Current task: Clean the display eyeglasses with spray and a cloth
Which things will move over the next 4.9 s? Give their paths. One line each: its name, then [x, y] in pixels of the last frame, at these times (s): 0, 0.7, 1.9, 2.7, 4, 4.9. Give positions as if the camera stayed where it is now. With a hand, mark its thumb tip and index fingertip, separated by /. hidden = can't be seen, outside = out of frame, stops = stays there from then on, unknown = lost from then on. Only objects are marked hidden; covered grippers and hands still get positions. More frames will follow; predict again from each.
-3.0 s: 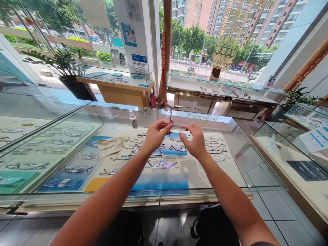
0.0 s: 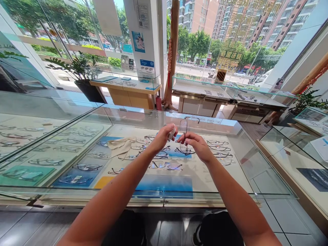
thin dark-framed eyeglasses: [187, 130] [194, 125] [196, 126] stops
small spray bottle with white top: [172, 133] [177, 136] [138, 120] [140, 123] stops
beige cleaning cloth: [119, 147] [119, 147] [119, 147] [119, 147] [118, 154] [99, 157]
left hand: [175, 125]/[176, 135] [183, 133]/[178, 141] [143, 126]/[140, 122] [129, 133]/[133, 126] [140, 140]/[136, 140] [113, 136]/[102, 136]
right hand: [185, 140]/[181, 141] [194, 131]/[190, 131] stops

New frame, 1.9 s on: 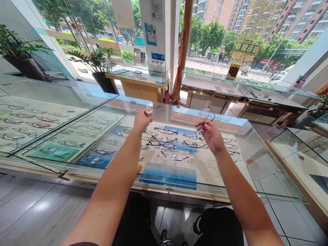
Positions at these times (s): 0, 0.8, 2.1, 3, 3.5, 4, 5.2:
beige cleaning cloth: [126, 133] [126, 133] [133, 140] [117, 140] [112, 134] [198, 121] [206, 130]
left hand: [152, 118]/[149, 114] [140, 123]/[143, 117] [149, 131]/[146, 130] [126, 125]/[116, 124] [114, 119]/[111, 121] [174, 105]/[170, 109] [197, 124]/[194, 129]

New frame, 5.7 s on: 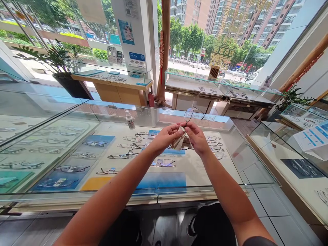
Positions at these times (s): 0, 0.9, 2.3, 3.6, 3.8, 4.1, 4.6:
beige cleaning cloth: [180, 139] [180, 138] [187, 140] [186, 141] [186, 141] [184, 142] [181, 132]
left hand: [184, 131]/[186, 128] [185, 134]/[185, 136] [186, 134]/[189, 136] [187, 131]/[188, 133] [185, 130]/[188, 134] [187, 133]/[188, 129] [176, 121]/[180, 129]
right hand: [186, 128]/[181, 127] [185, 129]/[180, 126] [189, 128]/[186, 129] [185, 129]/[181, 130] [187, 128]/[184, 128] [186, 128]/[182, 127] [192, 124]/[190, 124]

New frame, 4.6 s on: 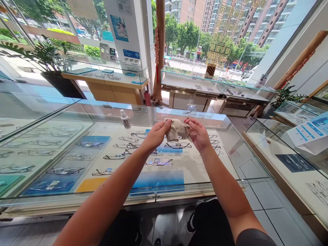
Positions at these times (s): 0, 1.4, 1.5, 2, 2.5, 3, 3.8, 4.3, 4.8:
thin dark-framed eyeglasses: [189, 116] [176, 127] [176, 128] [177, 127] [174, 127] [176, 128] [175, 127] [177, 126] [189, 118]
beige cleaning cloth: [177, 131] [173, 126] [173, 126] [172, 130] [172, 127] [170, 129] [171, 127] [170, 128] [170, 122]
left hand: [172, 120]/[177, 127] [179, 127]/[179, 125] [178, 125]/[177, 126] [176, 127]/[178, 124] [179, 126]/[175, 126] [176, 131]/[177, 125] [179, 129]/[176, 124] [165, 113]/[170, 120] [160, 111]/[168, 113]
right hand: [189, 122]/[187, 122] [176, 133]/[174, 135] [174, 135]/[173, 136] [181, 130]/[180, 134] [175, 135]/[174, 135] [179, 132]/[178, 135] [176, 133]/[176, 135] [178, 129]/[178, 133] [189, 122]/[187, 126]

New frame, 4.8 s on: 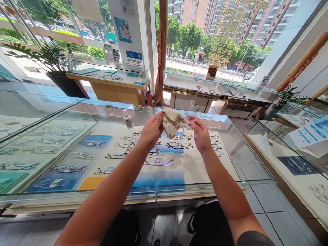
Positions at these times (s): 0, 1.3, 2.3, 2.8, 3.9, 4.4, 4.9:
thin dark-framed eyeglasses: [191, 119] [209, 116] [195, 115] [192, 117] [174, 115] [174, 113] [174, 116]
beige cleaning cloth: [172, 122] [190, 134] [81, 136] [73, 146] stops
left hand: [162, 111]/[170, 114] [188, 134]/[195, 130] [96, 127]/[88, 133] [162, 123]/[155, 103] [169, 117]/[152, 106] [168, 115]/[152, 107] [172, 118]/[156, 110]
right hand: [191, 122]/[189, 126] [208, 117]/[205, 121] [199, 121]/[198, 124] [195, 124]/[194, 126] [184, 124]/[193, 113] [182, 122]/[192, 114] [183, 122]/[191, 116]

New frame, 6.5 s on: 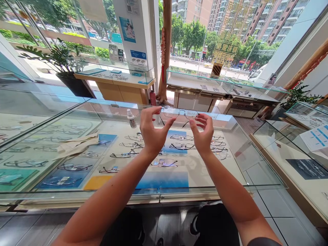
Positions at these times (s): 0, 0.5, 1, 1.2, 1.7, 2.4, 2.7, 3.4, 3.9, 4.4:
right hand: [191, 121]/[198, 115] [191, 121]/[199, 116] [191, 121]/[200, 115] [191, 121]/[199, 115] [189, 121]/[196, 116] [190, 122]/[199, 116] [189, 123]/[198, 117] [200, 118]/[197, 116] [199, 119]/[197, 117] [192, 121]/[191, 119]

